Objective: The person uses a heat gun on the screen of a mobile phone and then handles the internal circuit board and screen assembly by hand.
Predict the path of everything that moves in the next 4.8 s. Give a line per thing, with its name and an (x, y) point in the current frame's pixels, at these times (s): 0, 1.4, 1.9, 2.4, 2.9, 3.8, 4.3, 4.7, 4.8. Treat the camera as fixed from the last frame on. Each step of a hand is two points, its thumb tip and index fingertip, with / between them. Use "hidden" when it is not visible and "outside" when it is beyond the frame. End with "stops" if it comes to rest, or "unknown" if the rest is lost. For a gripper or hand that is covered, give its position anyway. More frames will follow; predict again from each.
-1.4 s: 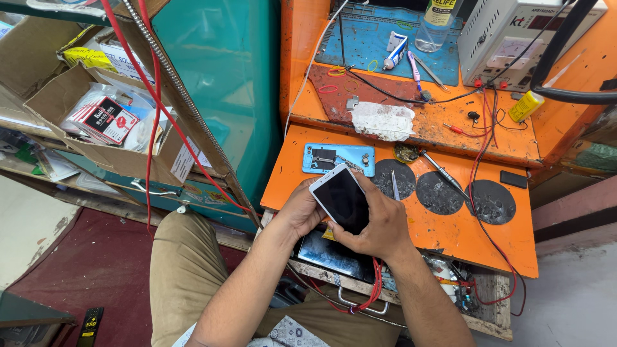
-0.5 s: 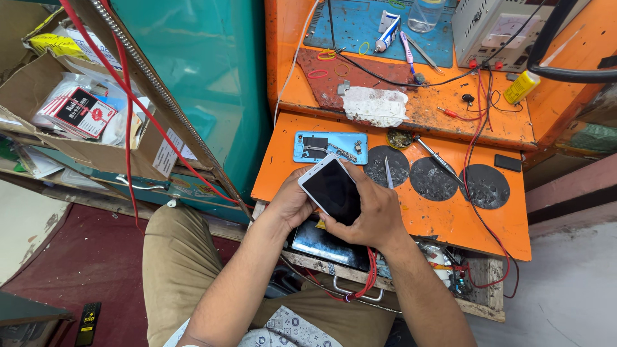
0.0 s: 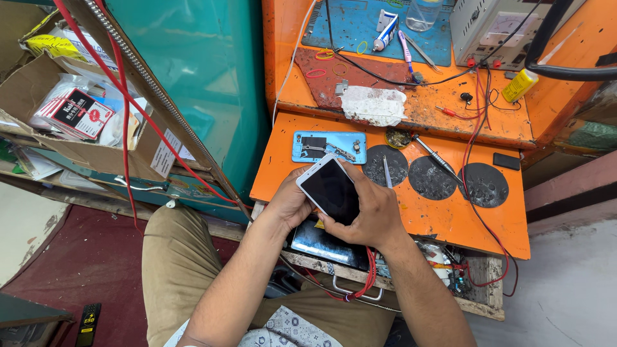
white smartphone with open back: (331, 191) (330, 190) (331, 190) (331, 191) (330, 191) (334, 188) (422, 178) stops
red multi-plug charging cable: (371, 275) (371, 274) (372, 275) (373, 275) (373, 275) (373, 275) (391, 274) stops
left hand: (321, 171)/(330, 169) (322, 172)/(329, 169) (321, 172)/(328, 170) (322, 172)/(329, 169) (321, 173)/(329, 169) (300, 155)/(333, 168) (320, 160)/(340, 175) (325, 162)/(338, 179) (325, 162)/(337, 179)
right hand: (325, 215)/(340, 161) (326, 216)/(339, 161) (325, 216)/(339, 161) (326, 216)/(340, 162) (326, 216)/(340, 162) (329, 216)/(347, 160) (455, 190)/(391, 149) stops

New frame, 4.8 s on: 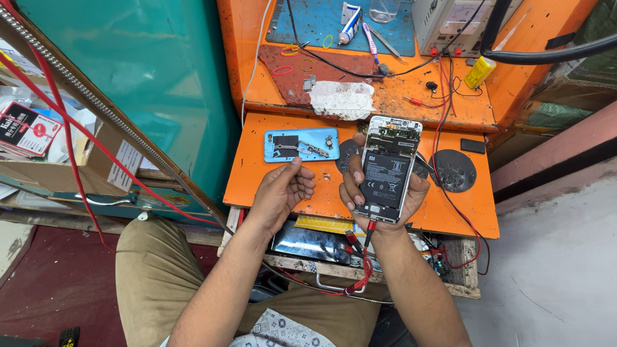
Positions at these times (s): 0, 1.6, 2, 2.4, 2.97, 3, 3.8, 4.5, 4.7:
white smartphone with open back: (388, 169) (386, 168) (373, 172) (338, 190) (346, 191) (346, 191) (330, 196) stops
green phone circuit board: (392, 140) (390, 137) (364, 145) (320, 190) (330, 190) (331, 190) (305, 184) stops
red multi-plug charging cable: (366, 268) (364, 267) (361, 265) (351, 268) (353, 267) (353, 267) (365, 272) stops
left hand: (295, 160)/(310, 176) (296, 162)/(308, 177) (296, 162)/(308, 177) (292, 160)/(306, 175) (294, 161)/(308, 175) (295, 161)/(309, 174) (308, 188)/(307, 177) stops
right hand: (418, 176)/(357, 141) (417, 178)/(355, 144) (386, 188)/(349, 142) (335, 226)/(336, 162) (347, 229)/(337, 163) (347, 229)/(336, 162) (334, 204)/(309, 164) stops

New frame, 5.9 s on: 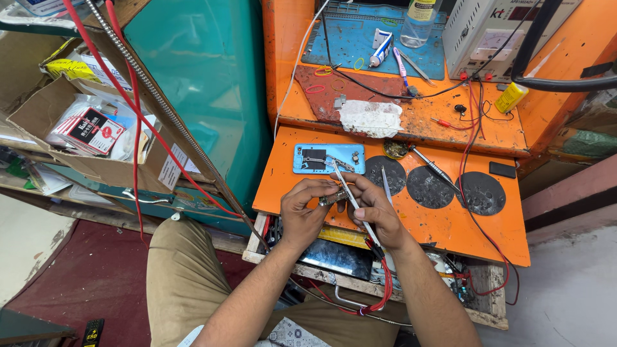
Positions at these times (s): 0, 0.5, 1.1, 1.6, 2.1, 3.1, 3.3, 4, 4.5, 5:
green phone circuit board: (334, 198) (334, 198) (338, 181) (339, 179) (334, 182) (332, 187) stops
right hand: (359, 214)/(337, 174) (359, 213)/(337, 174) (375, 188)/(336, 195) (374, 187)/(332, 190) (372, 190)/(333, 196) (370, 194)/(330, 201) stops

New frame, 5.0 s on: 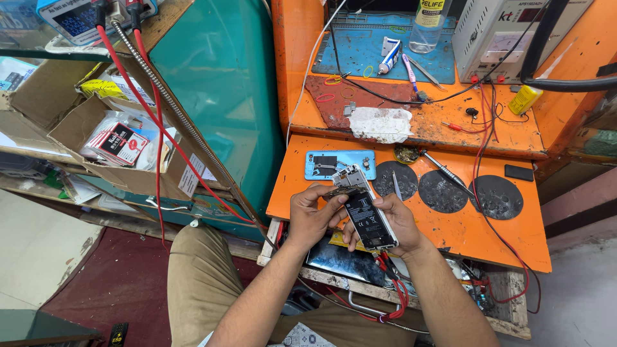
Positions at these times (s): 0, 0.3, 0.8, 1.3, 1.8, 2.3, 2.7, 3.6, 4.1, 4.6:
white smartphone with open back: (364, 209) (365, 208) (361, 201) (359, 197) (411, 229) (413, 228) (410, 229) (394, 221) (354, 211) (356, 213)
green phone circuit board: (340, 193) (341, 192) (339, 187) (333, 187) (387, 230) (389, 230) (387, 230) (371, 226) (330, 207) (333, 210)
red multi-plug charging cable: (401, 291) (401, 290) (384, 287) (381, 283) (378, 277) (379, 275) (379, 275) (381, 279) (388, 293) (391, 293)
left hand: (343, 199)/(343, 192) (343, 199)/(343, 193) (342, 201)/(334, 175) (340, 198)/(335, 175) (339, 196)/(335, 180) (338, 196)/(336, 183) (339, 196)/(337, 186) (341, 202)/(330, 175) (342, 212)/(335, 189) (342, 209)/(341, 203)
right hand: (377, 199)/(341, 209) (378, 199)/(341, 210) (357, 220)/(356, 178) (345, 222)/(362, 170) (395, 264)/(397, 199) (395, 264)/(398, 199) (395, 265)/(397, 200) (383, 256)/(387, 192) (346, 233)/(350, 184) (353, 229)/(346, 186)

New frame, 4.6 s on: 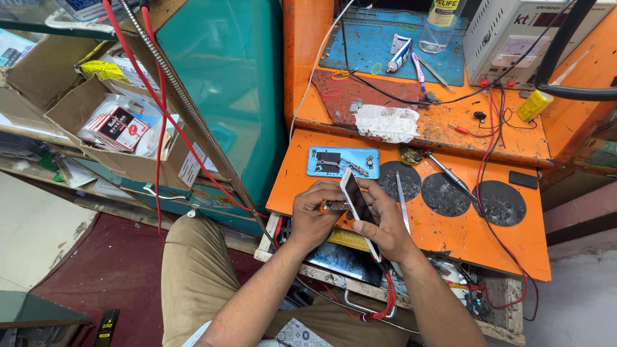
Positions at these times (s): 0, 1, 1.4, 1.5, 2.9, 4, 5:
white smartphone with open back: (360, 210) (374, 217) (368, 207) (367, 207) (353, 204) stops
green phone circuit board: (336, 205) (348, 198) (355, 189) (355, 188) (354, 173) stops
red multi-plug charging cable: (390, 292) (393, 291) (392, 291) (391, 291) (369, 283) (368, 285) (362, 286)
left hand: (345, 205)/(345, 199) (346, 202)/(342, 181) (349, 198)/(347, 189) (348, 197)/(349, 190) (343, 181)/(345, 181) (344, 180)/(346, 183) (340, 174)/(342, 181)
right hand: (356, 226)/(350, 182) (376, 212)/(349, 185) (388, 197)/(348, 198) (389, 196)/(349, 198) (355, 195)/(355, 185) (350, 199)/(355, 190) (347, 200)/(364, 182)

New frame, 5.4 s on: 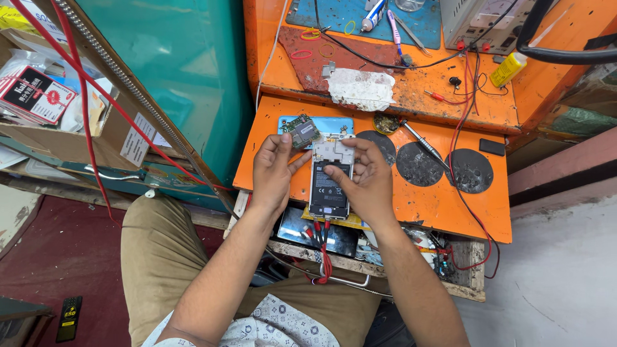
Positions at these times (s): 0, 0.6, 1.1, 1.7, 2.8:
white smartphone with open back: (331, 178) (334, 178) (345, 181) (353, 178) (403, 166)
green phone circuit board: (300, 131) (292, 130) (292, 141) (312, 159) (290, 161)
red multi-plug charging cable: (326, 260) (332, 261) (348, 264) (352, 262) (397, 259)
left hand: (286, 137)/(296, 145) (280, 136)/(286, 140) (294, 149)/(291, 144) (299, 166)/(302, 158) (279, 155)/(288, 152)
right hand: (327, 169)/(342, 142) (332, 172)/(348, 138) (345, 169)/(358, 138) (353, 164)/(366, 134) (405, 147)/(418, 130)

